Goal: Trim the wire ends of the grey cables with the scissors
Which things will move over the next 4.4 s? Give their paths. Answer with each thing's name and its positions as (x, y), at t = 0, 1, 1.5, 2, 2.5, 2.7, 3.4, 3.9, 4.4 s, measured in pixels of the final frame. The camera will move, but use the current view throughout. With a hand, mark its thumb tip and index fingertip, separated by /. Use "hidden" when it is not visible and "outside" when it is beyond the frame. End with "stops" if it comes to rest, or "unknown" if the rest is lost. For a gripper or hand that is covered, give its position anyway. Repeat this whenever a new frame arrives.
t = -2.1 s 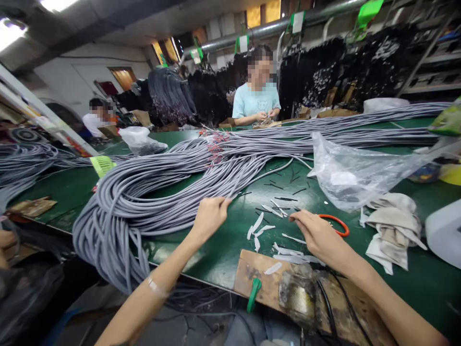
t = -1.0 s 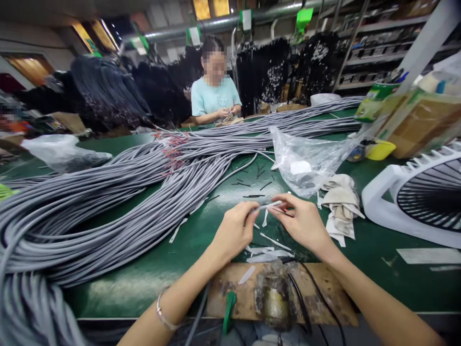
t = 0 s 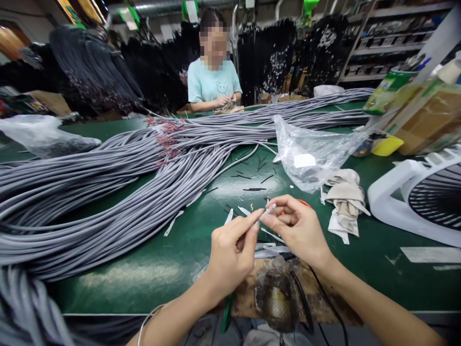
grey cable: (258, 219) (247, 227) (246, 229) (229, 210) (237, 224) (241, 224) (245, 217) (243, 234) (240, 227)
left hand: (255, 229)/(264, 213) (255, 228)/(262, 217) (250, 229)/(255, 213) (241, 209)/(246, 209) (250, 217)/(253, 213) (252, 221)/(255, 213) (248, 214)/(252, 228) (251, 218)/(254, 232) (251, 216)/(255, 225)
right hand: (263, 218)/(268, 209) (265, 222)/(261, 230) (267, 224)/(264, 229) (264, 238)/(259, 245) (268, 217)/(267, 220) (268, 219)/(266, 221) (268, 215)/(266, 218) (265, 218)/(262, 229) (264, 239)/(262, 242)

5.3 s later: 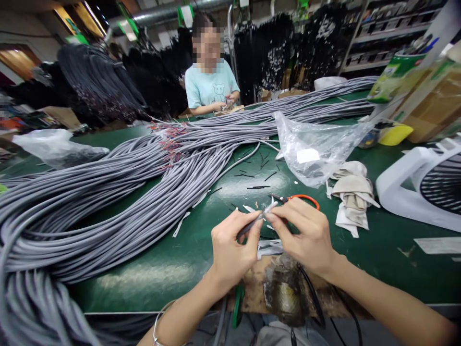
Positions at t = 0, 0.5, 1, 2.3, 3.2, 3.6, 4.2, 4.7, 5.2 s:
grey cable: (249, 228) (230, 215) (246, 221) (249, 215) (260, 222) (256, 215) (246, 231) (258, 230) (252, 233)
left hand: (260, 223)/(263, 215) (244, 209)/(246, 209) (258, 217)/(259, 210) (257, 202)/(258, 211) (265, 214)/(262, 234) (261, 216)/(260, 220) (258, 214)/(267, 218) (266, 227)/(270, 240) (263, 232)/(272, 228)
right hand: (273, 214)/(270, 217) (283, 216)/(282, 222) (265, 210)/(261, 213) (258, 216)/(263, 218) (278, 195)/(275, 197) (271, 215)/(263, 219) (278, 214)/(272, 216) (268, 215)/(277, 234) (267, 212)/(284, 233)

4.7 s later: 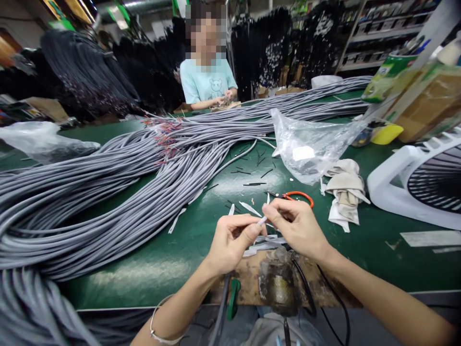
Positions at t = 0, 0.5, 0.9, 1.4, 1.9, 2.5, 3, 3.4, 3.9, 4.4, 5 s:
grey cable: (254, 226) (248, 229) (238, 222) (239, 221) (246, 228) (255, 228) (244, 214) (235, 209) (229, 217) (229, 221) (249, 213)
orange-handled scissors: (293, 199) (293, 199) (293, 199) (293, 199) (293, 199) (293, 199) (293, 199) (286, 203) (269, 206) (271, 213) (282, 199)
left hand: (261, 223)/(265, 235) (259, 228)/(268, 224) (249, 220)/(258, 220) (247, 218)/(253, 214) (259, 223)/(267, 221) (261, 226)/(272, 223) (248, 211)/(254, 209) (240, 208)/(246, 200) (239, 203)/(245, 206) (243, 207)/(247, 210) (259, 214)/(258, 208)
right hand: (264, 212)/(273, 230) (263, 208)/(279, 229) (269, 215)/(262, 219) (267, 217)/(265, 226) (268, 210)/(270, 216) (272, 212)/(270, 222) (254, 227)/(265, 239) (294, 206)/(290, 208) (271, 207)/(267, 200) (267, 209)/(276, 218) (263, 205)/(273, 206)

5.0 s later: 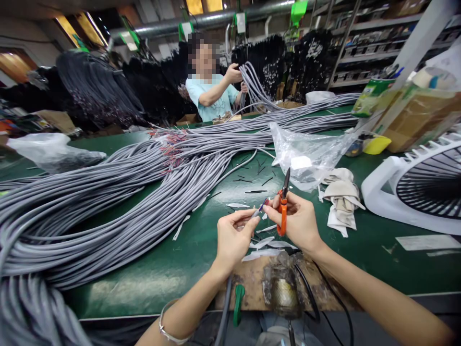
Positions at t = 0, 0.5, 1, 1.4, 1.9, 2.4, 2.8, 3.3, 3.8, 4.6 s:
grey cable: (252, 217) (248, 224) (246, 226) (247, 228) (246, 229) (246, 229) (246, 230) (247, 227) (247, 228) (239, 219)
orange-handled scissors: (283, 204) (279, 213) (281, 215) (281, 216) (280, 217) (280, 220) (282, 220) (280, 221) (279, 222) (286, 225)
left hand: (262, 218)/(261, 213) (258, 206)/(263, 207) (254, 204)/(253, 210) (254, 203)/(250, 210) (251, 204)/(255, 207) (255, 207)/(257, 212) (256, 211)/(253, 217) (254, 206)/(256, 207) (254, 206)/(255, 215) (244, 214)/(252, 218)
right hand: (266, 209)/(275, 210) (264, 217)/(271, 216) (262, 216)/(272, 218) (262, 216)/(273, 218) (261, 219)/(273, 222) (260, 221)/(274, 223) (261, 221)/(274, 222) (262, 220)/(273, 224) (262, 222)/(272, 225) (271, 222)/(275, 221)

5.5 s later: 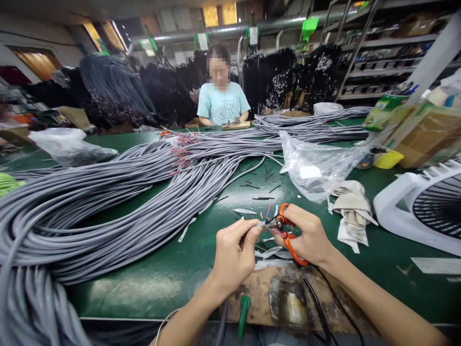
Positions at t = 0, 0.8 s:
left hand: (258, 229)/(264, 231) (267, 230)/(263, 250)
right hand: (275, 230)/(283, 229) (277, 233)/(286, 239)

